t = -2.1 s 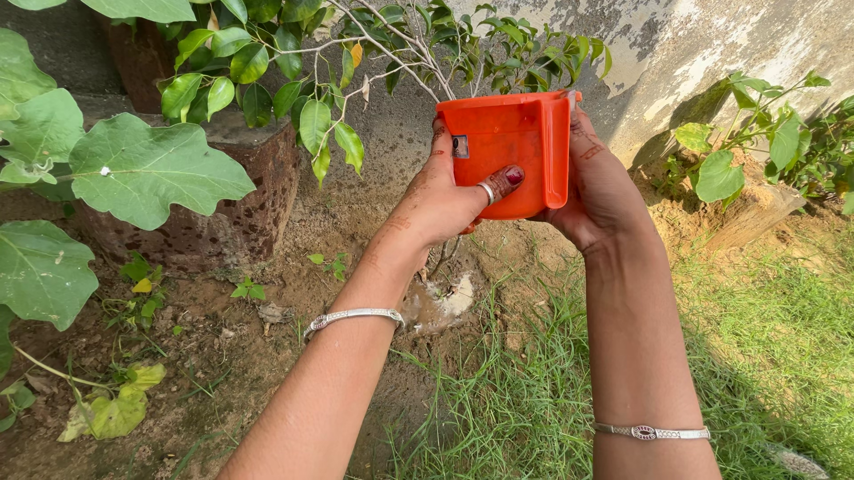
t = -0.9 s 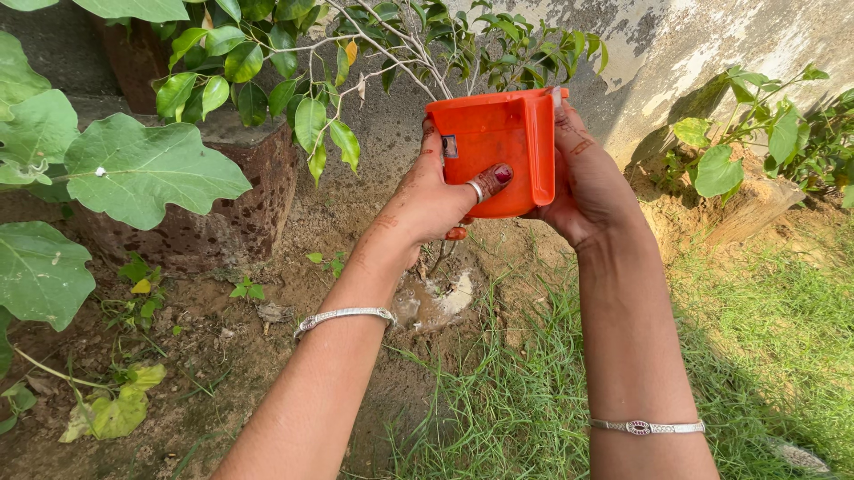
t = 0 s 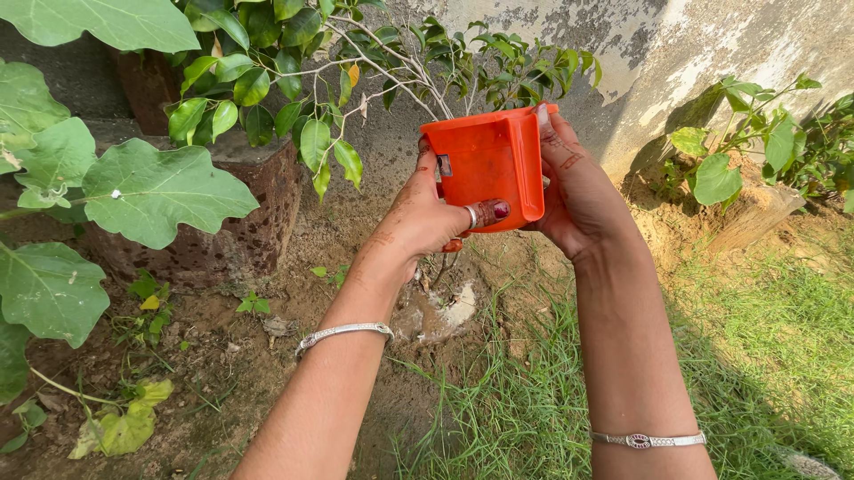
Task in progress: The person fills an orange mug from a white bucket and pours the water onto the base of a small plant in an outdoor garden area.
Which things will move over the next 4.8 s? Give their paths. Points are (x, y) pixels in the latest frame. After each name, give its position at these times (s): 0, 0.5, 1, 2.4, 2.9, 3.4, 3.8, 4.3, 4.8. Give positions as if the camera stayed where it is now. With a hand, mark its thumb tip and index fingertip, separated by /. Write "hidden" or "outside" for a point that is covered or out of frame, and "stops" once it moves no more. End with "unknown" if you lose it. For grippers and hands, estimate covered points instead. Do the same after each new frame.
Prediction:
orange plastic mug: (486, 169) (488, 169) (493, 171) (498, 175) (497, 174) (499, 176) stops
left hand: (505, 213)/(447, 140) (506, 213)/(449, 141) (509, 214)/(450, 141) (512, 218)/(455, 147) (513, 214)/(459, 144) (512, 215)/(452, 144) (510, 218)/(451, 145) (515, 214)/(468, 147) (514, 213)/(467, 145)
right hand: (542, 123)/(544, 104) (543, 120)/(542, 101) (546, 122)/(546, 102) (553, 125)/(534, 114) (550, 125)/(535, 117) (555, 126)/(536, 118) (559, 127)/(535, 123) (555, 133)/(542, 122) (559, 125)/(537, 121)

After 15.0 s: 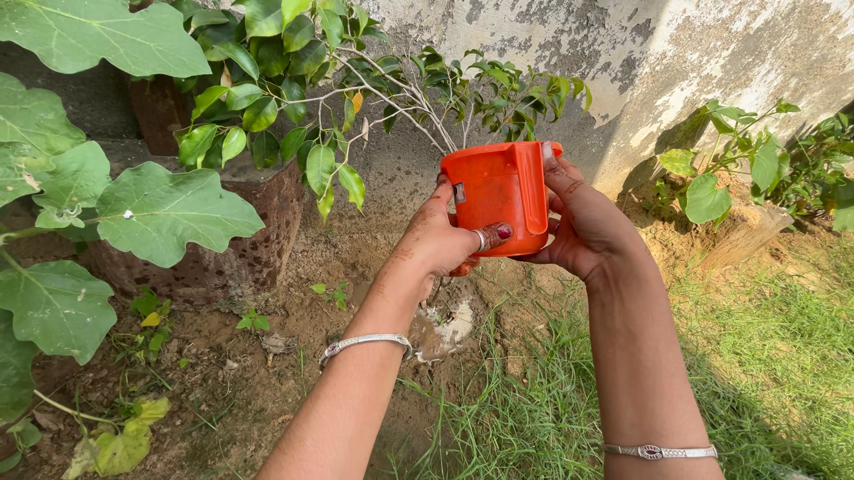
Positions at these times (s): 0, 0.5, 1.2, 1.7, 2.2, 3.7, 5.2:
right hand: (544, 160)/(541, 149) (544, 159)/(536, 152) (546, 151)/(544, 147) (548, 148)/(542, 148) (549, 162)/(546, 148) (558, 155)/(536, 167) (560, 157)/(543, 162)

